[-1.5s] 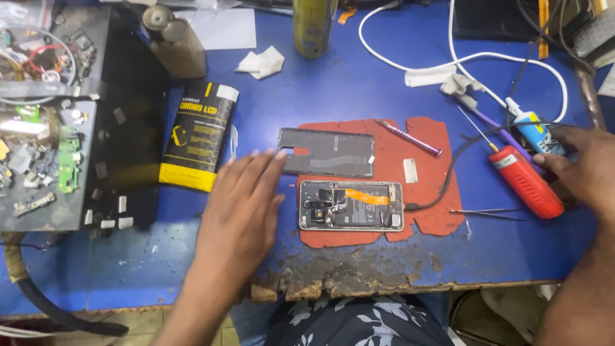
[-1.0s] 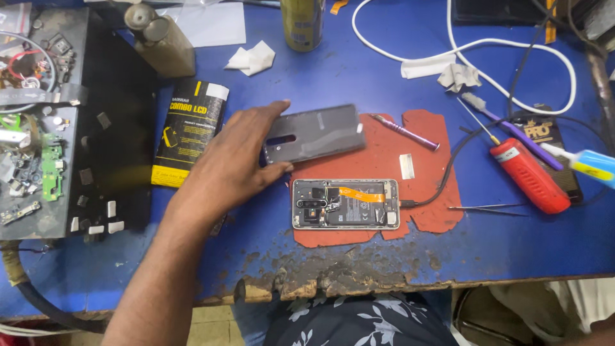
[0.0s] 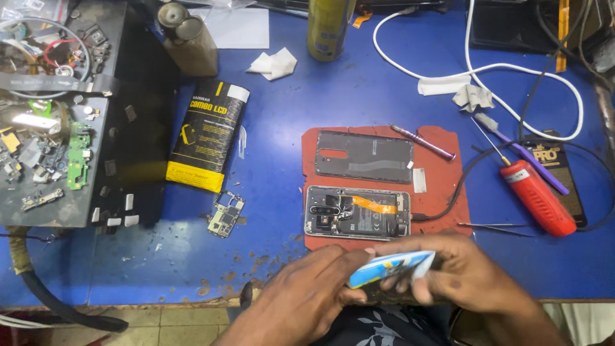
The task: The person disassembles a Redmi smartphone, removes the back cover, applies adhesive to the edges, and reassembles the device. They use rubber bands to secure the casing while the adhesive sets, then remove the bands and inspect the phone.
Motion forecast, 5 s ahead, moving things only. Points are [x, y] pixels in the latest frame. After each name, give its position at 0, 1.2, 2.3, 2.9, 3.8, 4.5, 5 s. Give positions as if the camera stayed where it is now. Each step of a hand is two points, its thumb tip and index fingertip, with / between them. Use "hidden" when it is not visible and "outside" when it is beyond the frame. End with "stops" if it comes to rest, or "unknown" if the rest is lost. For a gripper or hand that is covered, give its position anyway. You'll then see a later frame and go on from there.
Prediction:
phone back cover: [364, 157] [364, 157] [364, 157] [364, 157] [364, 157] [358, 150] [357, 146]
blue glue tube: [392, 267] [357, 132] [444, 146] [446, 179] [396, 179] [347, 165] [345, 149]
left hand: [359, 299]/[367, 251] [330, 199]/[328, 187] [334, 199]/[330, 186] [334, 199]/[330, 187] [327, 200]/[326, 184] [306, 177]/[301, 176] [307, 179]/[304, 175]
right hand: [410, 283]/[379, 250] [374, 141]/[357, 119] [452, 152]/[449, 136] [477, 189]/[454, 168] [412, 188]/[404, 170] [375, 173]/[349, 154] [367, 149]/[349, 133]

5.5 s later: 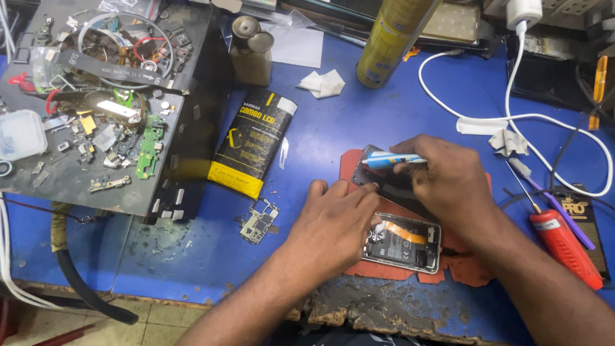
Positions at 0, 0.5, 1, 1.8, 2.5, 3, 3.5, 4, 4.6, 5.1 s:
blue glue tube: [392, 160] [395, 153] [414, 150] [486, 189] [479, 221] [460, 219] [432, 204] [441, 206] [504, 218] [445, 240]
left hand: [373, 222]/[373, 206] [375, 222]/[374, 206] [374, 222]/[375, 204] [378, 220]/[377, 203] [378, 219]/[377, 204] [376, 219]/[376, 204] [374, 217]/[374, 197] [375, 212]/[377, 188] [373, 206]/[381, 179] [390, 241]/[395, 222]
right hand: [417, 163]/[397, 147] [415, 156]/[399, 142] [418, 155]/[418, 138] [510, 191]/[496, 179] [513, 235]/[487, 210] [487, 234]/[467, 209] [447, 210]/[437, 193] [468, 216]/[446, 195] [505, 220]/[511, 206] [452, 251]/[447, 228]

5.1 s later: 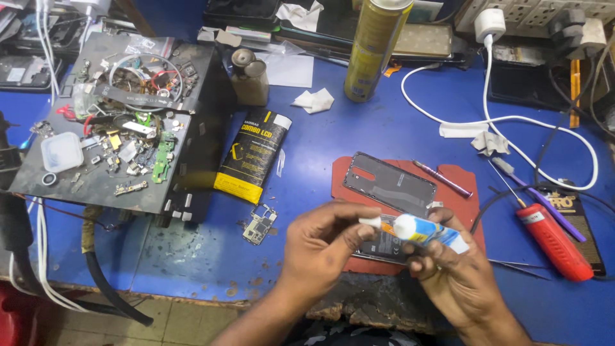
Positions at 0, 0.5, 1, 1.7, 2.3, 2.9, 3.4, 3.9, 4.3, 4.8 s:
phone back cover: [389, 184] [389, 184] [389, 184] [388, 185] [396, 195] [408, 231] [483, 225] [483, 228] [522, 212] [535, 214]
blue glue tube: [429, 233] [427, 241] [431, 242] [531, 167] [522, 153] stops
small white glue cap: [370, 223] [372, 231] [370, 230] [483, 147] [477, 139] stops
slim purple metal screwdriver: [443, 179] [443, 179] [443, 179] [443, 179] [445, 163] [451, 138] stops
tiny white sticker: hidden hidden hidden hidden hidden [445, 297] [400, 252] [393, 260] [379, 250] [381, 245]
left hand: [369, 229]/[374, 213] [372, 239]/[379, 225] [373, 236]/[373, 223] [353, 195]/[376, 139] [355, 215]/[385, 145] [346, 224]/[394, 163] [393, 264]/[391, 255] [384, 262]/[379, 257] [375, 250]/[368, 247] [380, 242]/[382, 230]
right hand: [435, 242]/[432, 223] [428, 248]/[424, 232] [433, 252]/[436, 232] [536, 169]/[553, 158] [483, 172]/[454, 176] [469, 246]/[391, 223] [438, 288]/[448, 200] [459, 296]/[450, 207] [491, 276]/[483, 222] [497, 267]/[500, 222]

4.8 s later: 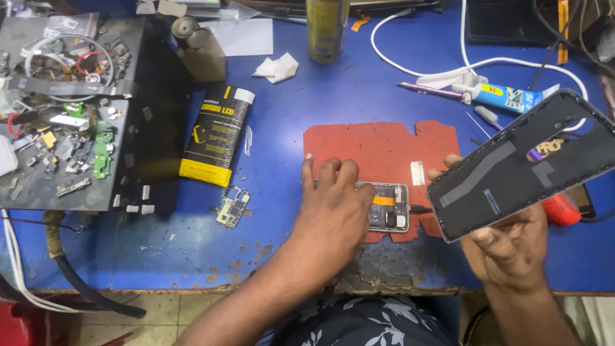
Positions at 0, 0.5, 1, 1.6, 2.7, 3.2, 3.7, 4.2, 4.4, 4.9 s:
phone back cover: [521, 165] [435, 165] [342, 208] [347, 205] [351, 197] [354, 196] [361, 195] [346, 204] hidden hidden
Redmi smartphone: [360, 207] [360, 207] [360, 207] [360, 207] [353, 203] [355, 202] [364, 198] [351, 199] [361, 207] [347, 202]
black charging cable: [421, 209] [421, 209] [421, 209] [421, 209] [421, 209] [421, 209] [421, 209] [423, 193] [417, 199] [412, 199]
left hand: [358, 212]/[359, 199] [315, 187]/[315, 179] [295, 212]/[295, 190] [315, 222]/[312, 176] [327, 220]/[325, 170] [330, 220]/[326, 170] [329, 216]/[338, 183] [332, 215]/[307, 159] [345, 209]/[342, 182] [330, 200]/[330, 176]
right hand: [475, 227]/[479, 179] [428, 228]/[434, 166] [379, 239]/[356, 204] [381, 241]/[363, 204] [412, 229]/[408, 200] [398, 235]/[397, 210] [403, 223]/[390, 191] [405, 219]/[393, 198] [388, 224]/[377, 205] [384, 224]/[373, 174]

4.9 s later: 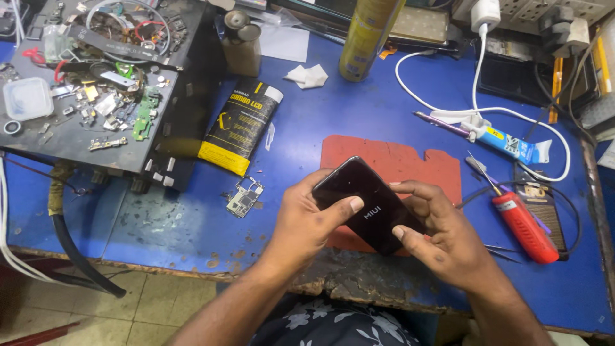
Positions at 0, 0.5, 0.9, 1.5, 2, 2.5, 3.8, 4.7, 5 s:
Redmi smartphone: [369, 207] [379, 205] [388, 203] [443, 189] [444, 189] [425, 210] [402, 198] [466, 194] [451, 193]
red rubber band: hidden hidden hidden hidden [0, 32] [258, 138] [453, 200] [451, 193] [486, 170]
black charging cable: [471, 198] [473, 205] [475, 202] hidden hidden hidden [451, 248] [432, 249] [447, 230]
left hand: [358, 201]/[358, 179] [368, 199]/[359, 167] [393, 257]/[415, 189] [70, 89]/[68, 89] outside [244, 146]/[239, 146] [399, 197]/[402, 171] [472, 217]/[481, 206] [472, 188]/[484, 171]
right hand: [399, 233]/[395, 185] [396, 235]/[390, 195] [411, 239]/[400, 198] [446, 210]/[450, 177] [451, 209]/[456, 184] [437, 227]/[438, 195] [480, 199]/[479, 207] [471, 209]/[471, 170] [561, 165]/[577, 192]

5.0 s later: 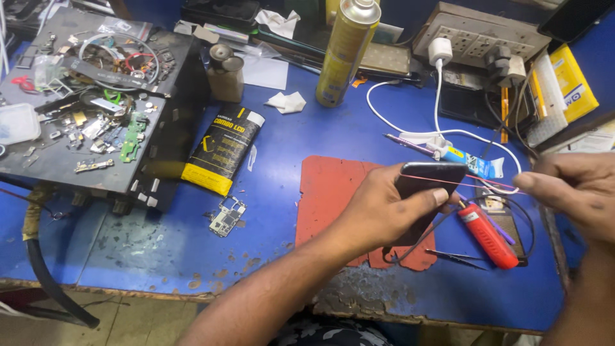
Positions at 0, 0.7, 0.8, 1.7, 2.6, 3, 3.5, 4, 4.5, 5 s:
Redmi smartphone: [423, 202] [450, 198] [453, 197] [396, 192] [415, 196] [385, 183] [368, 188] [429, 210] [421, 206] [371, 192]
red rubber band: [452, 182] [442, 195] [442, 194] [391, 154] [414, 154] [386, 142] [360, 150] [441, 191] [438, 186] [374, 151]
red rubber band: hidden hidden hidden hidden outside [385, 221] [388, 215] [426, 198] [413, 212] [412, 222]
black charging cable: [423, 238] hidden hidden hidden hidden hidden hidden [427, 243] [419, 245] [412, 246]
left hand: [439, 195]/[448, 181] [448, 207]/[459, 187] [450, 208]/[461, 183] [413, 174]/[416, 164] outside [388, 214]/[391, 211] [376, 214]/[376, 213] [392, 244]/[398, 228] [407, 235]/[410, 226] [388, 227]/[395, 208]
right hand: [511, 175]/[527, 197] [451, 216]/[453, 181] [453, 214]/[461, 180] [421, 219]/[423, 186] [414, 228]/[412, 204] [390, 215]/[393, 179] [405, 223]/[401, 219] [440, 219]/[435, 177] [445, 225]/[445, 192] [527, 232]/[510, 258]

